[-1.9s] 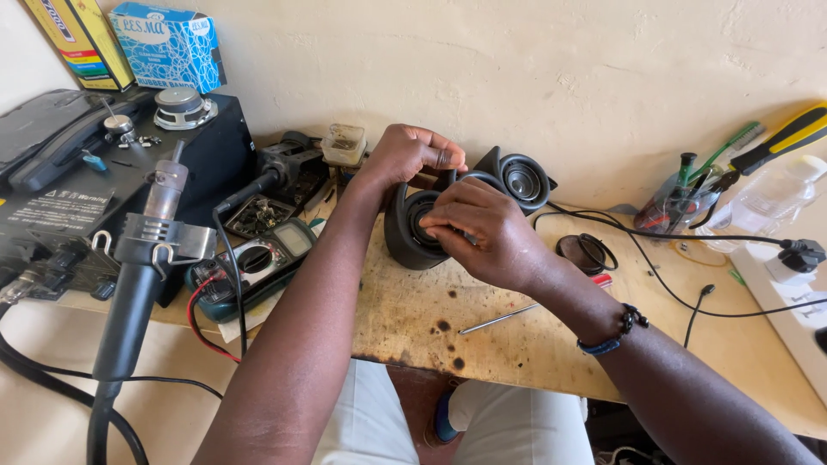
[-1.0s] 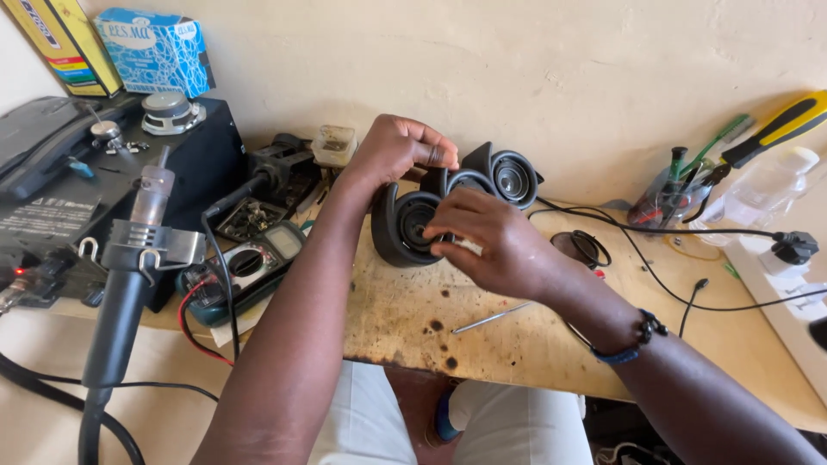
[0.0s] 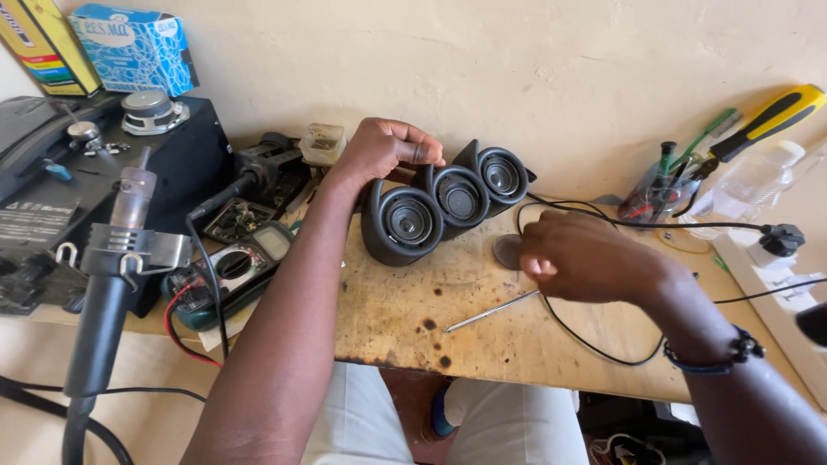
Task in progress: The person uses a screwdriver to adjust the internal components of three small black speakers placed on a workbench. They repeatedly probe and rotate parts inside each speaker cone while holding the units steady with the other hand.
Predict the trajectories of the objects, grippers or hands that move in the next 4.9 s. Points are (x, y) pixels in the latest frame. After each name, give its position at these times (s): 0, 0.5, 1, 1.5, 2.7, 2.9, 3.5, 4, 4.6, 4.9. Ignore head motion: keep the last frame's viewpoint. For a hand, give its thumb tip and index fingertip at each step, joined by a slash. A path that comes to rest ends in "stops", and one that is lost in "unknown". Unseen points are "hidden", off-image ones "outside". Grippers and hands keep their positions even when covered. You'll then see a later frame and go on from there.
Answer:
red-handled screwdriver: (527, 296) (513, 283) (494, 120) (441, 127) (441, 127) (441, 124) (439, 126) (438, 133) (431, 146) (441, 140)
right hand: (540, 281)/(539, 274) (557, 274)/(531, 262) (525, 67)/(538, 21) (459, 78)/(459, 26) (456, 89)/(452, 28) (457, 85)/(456, 26) (453, 90)/(453, 31) (444, 104)/(446, 44) (439, 129)/(434, 66) (450, 120)/(452, 53)

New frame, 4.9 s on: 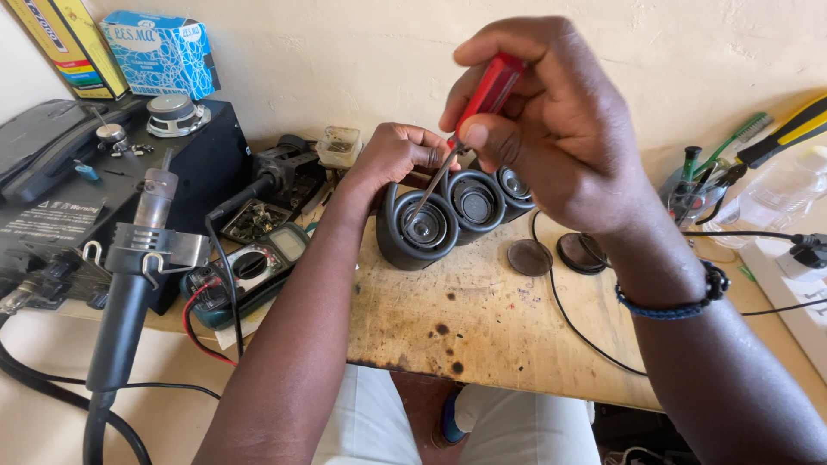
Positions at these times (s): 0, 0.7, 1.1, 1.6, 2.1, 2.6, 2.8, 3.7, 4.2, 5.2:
black three-cone speaker unit: (469, 209) (469, 209) (456, 225) (449, 223) (453, 226) (444, 229) (451, 232) (448, 231) (442, 233) (451, 232)
red-handled screwdriver: (459, 146) (446, 155) (443, 170) (440, 170) (445, 182) (447, 185) (449, 198) (441, 167) (444, 177) (437, 197)
left hand: (454, 158)/(455, 157) (451, 167)/(452, 160) (431, 160)/(428, 162) (446, 144)/(423, 165) (423, 149)/(408, 156) (421, 149)/(412, 160) (435, 148)/(418, 160) (433, 146)/(413, 154) (446, 143)/(438, 149) (442, 142)/(409, 155)
right hand: (468, 125)/(471, 57) (451, 141)/(447, 82) (408, 177)/(413, 138) (440, 186)/(404, 120) (471, 179)/(397, 154) (473, 182)/(417, 164) (429, 155)/(446, 151) (421, 163)/(431, 121) (452, 182)/(408, 133) (426, 144)/(435, 122)

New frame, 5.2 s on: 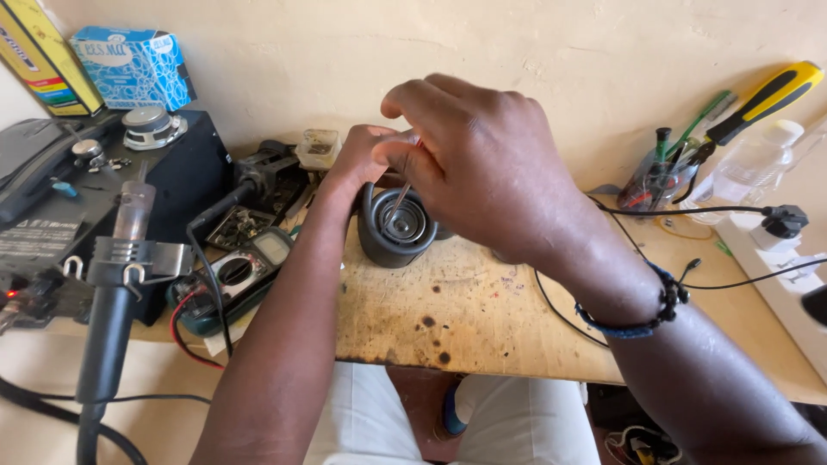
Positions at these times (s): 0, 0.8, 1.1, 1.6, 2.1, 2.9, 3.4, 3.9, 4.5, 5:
red-handled screwdriver: (404, 190) (399, 199) (404, 184) (413, 160) (400, 194) (397, 174) (403, 167) (403, 171) (396, 189) (395, 185)
left hand: (417, 138)/(386, 152) (415, 146)/(397, 159) (412, 143)/(397, 155) (418, 138)/(411, 151) (404, 151)/(387, 161) (408, 146)/(394, 159) (399, 146)/(386, 156) (408, 148)/(392, 161) (398, 148)/(380, 156) (413, 132)/(389, 156)
right hand: (390, 139)/(397, 117) (382, 138)/(400, 148) (416, 156)/(375, 135) (416, 171)/(388, 135) (407, 152)/(369, 152) (412, 180)/(373, 146) (408, 188)/(378, 154) (406, 178)/(365, 158) (421, 161)/(374, 161) (424, 160)/(376, 148)

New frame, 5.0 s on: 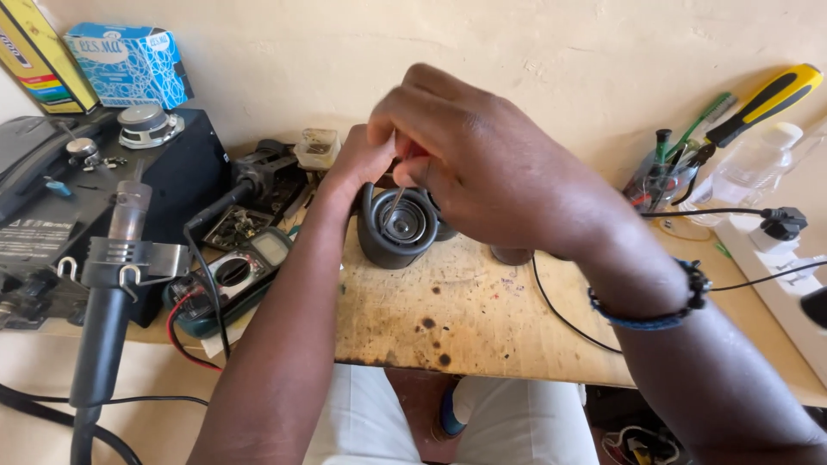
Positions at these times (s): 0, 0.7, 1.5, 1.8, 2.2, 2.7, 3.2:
black three-cone speaker unit: (437, 222) (450, 201) (467, 217) (462, 224) (458, 228) (454, 232) (450, 225)
red-handled screwdriver: (402, 183) (470, 93) outside (796, 51) (726, 105) (717, 108) (717, 127)
left hand: (418, 130)/(393, 155) (431, 136)/(429, 155) (459, 178)/(458, 171) (453, 185)/(456, 178) (446, 184)/(451, 177) (444, 188)/(449, 183) (434, 183)/(435, 170)
right hand: (432, 158)/(384, 146) (457, 40)/(496, 32) outside outside (722, 70)/(713, 81) (770, 76)/(748, 75) (557, 188)/(550, 180)

